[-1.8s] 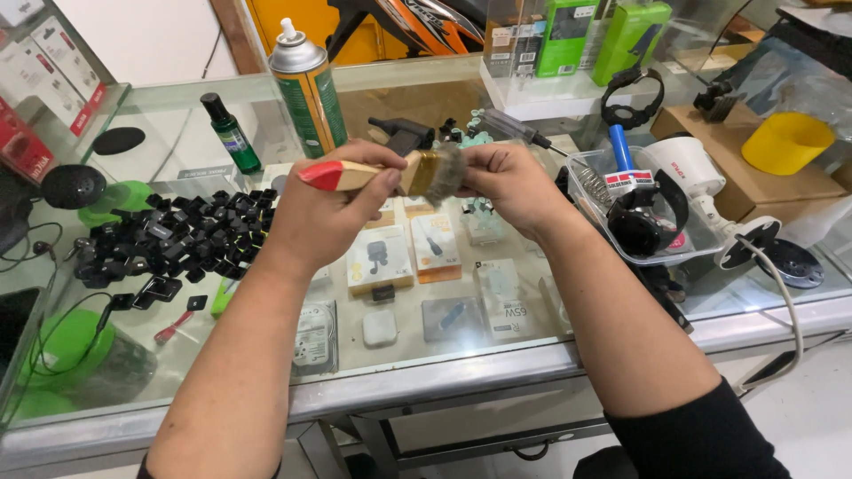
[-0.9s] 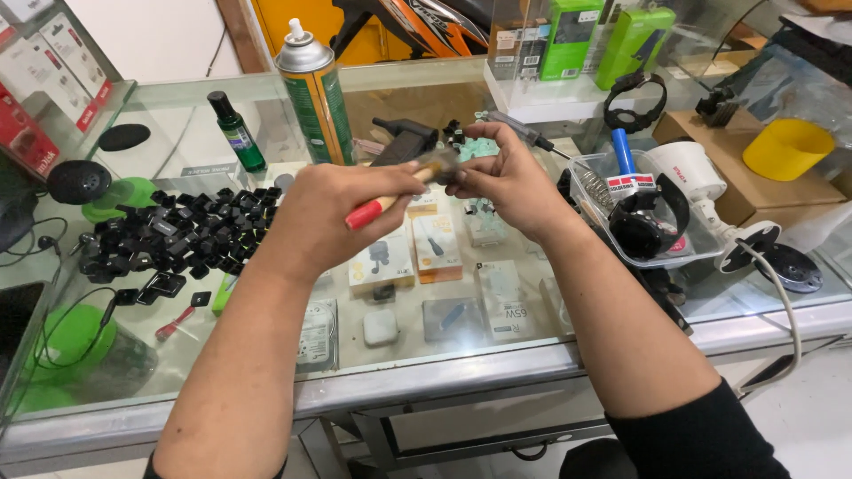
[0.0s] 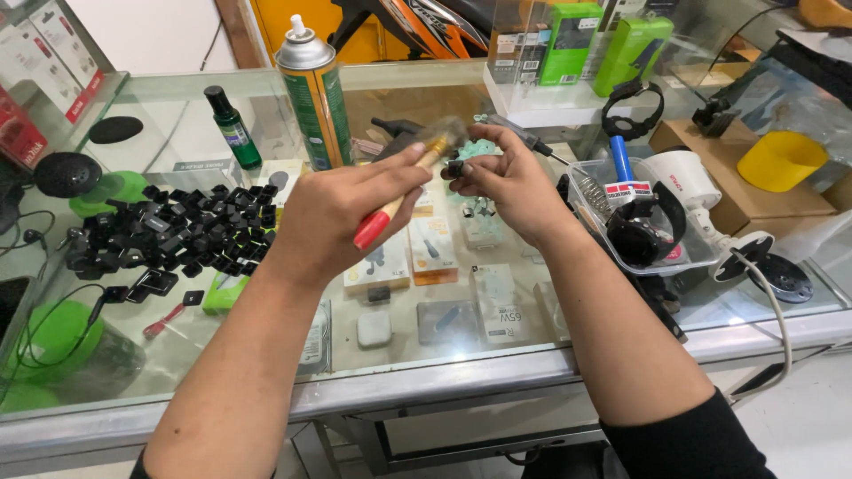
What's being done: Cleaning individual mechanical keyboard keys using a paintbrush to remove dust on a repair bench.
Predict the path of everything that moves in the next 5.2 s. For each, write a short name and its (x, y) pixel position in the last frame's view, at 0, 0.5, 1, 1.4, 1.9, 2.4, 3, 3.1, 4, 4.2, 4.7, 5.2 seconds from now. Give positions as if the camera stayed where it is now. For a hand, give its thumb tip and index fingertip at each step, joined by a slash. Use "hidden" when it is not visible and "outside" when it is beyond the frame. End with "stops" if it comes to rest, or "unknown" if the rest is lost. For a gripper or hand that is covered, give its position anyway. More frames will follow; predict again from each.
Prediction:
wooden paintbrush with red tip: (413, 176) (383, 161) (358, 145) (370, 157) (360, 146) (374, 181) (337, 131) (344, 140) (391, 177) (313, 131) (288, 123) (324, 139)
left hand: (415, 194)/(432, 186) (396, 165)/(404, 151) (364, 140)/(368, 132) (382, 152)/(386, 144) (360, 138)/(367, 135) (373, 158)/(378, 163) (327, 117)/(335, 115) (337, 123)/(344, 122) (398, 168)/(398, 174) (317, 123)/(325, 126) (289, 111)/(295, 107) (328, 129)/(329, 126)
right hand: (466, 169)/(469, 130) (457, 172)/(441, 157) (464, 171)/(453, 141) (461, 173)/(445, 154) (454, 179)/(440, 170) (461, 166)/(446, 159) (456, 182)/(442, 179) (461, 175)/(454, 168) (465, 161)/(462, 152) (444, 184)/(439, 175) (353, 220)/(338, 222) (573, 211)/(573, 220)

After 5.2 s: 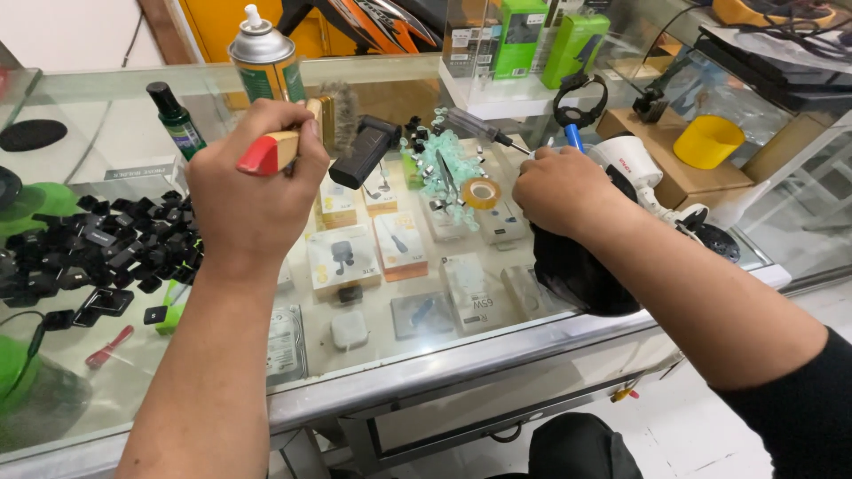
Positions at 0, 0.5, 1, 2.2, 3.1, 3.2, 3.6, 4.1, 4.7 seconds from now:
wooden paintbrush with red tip: (304, 133) (351, 134) (369, 162) (398, 185) (386, 181) (390, 154) (397, 175) (404, 182) (393, 166)
small black keycap: hidden (442, 160) (432, 158) (444, 142) (447, 149) (452, 149) (459, 146) (463, 140) (458, 134)
left hand: (308, 123)/(308, 119) (359, 135)/(351, 89) (379, 157)/(389, 146) (406, 176)/(413, 170) (387, 159)/(401, 151) (398, 160)/(411, 152) (400, 164)/(408, 153) (410, 171)/(419, 160) (396, 157)/(405, 139)
right hand: (540, 197)/(540, 205) (457, 165)/(435, 153) (442, 161)/(424, 146) (453, 147)/(437, 125) (451, 155)/(452, 139) (454, 153)/(452, 137) (460, 151)/(465, 128) (468, 144)/(471, 129) (462, 141)/(471, 107)

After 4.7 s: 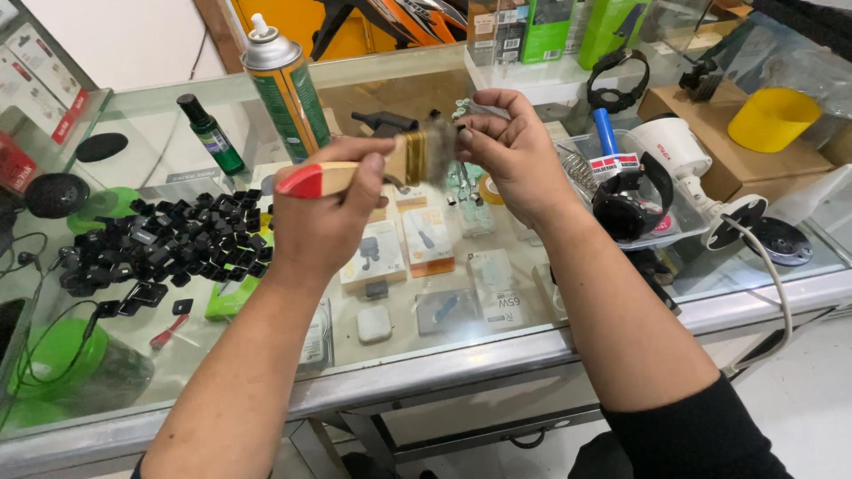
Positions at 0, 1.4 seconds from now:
wooden paintbrush with red tip: (375, 168) (354, 151)
left hand: (375, 159)/(389, 140) (350, 140)/(363, 126)
right hand: (464, 137)/(474, 101) (460, 139)/(460, 121)

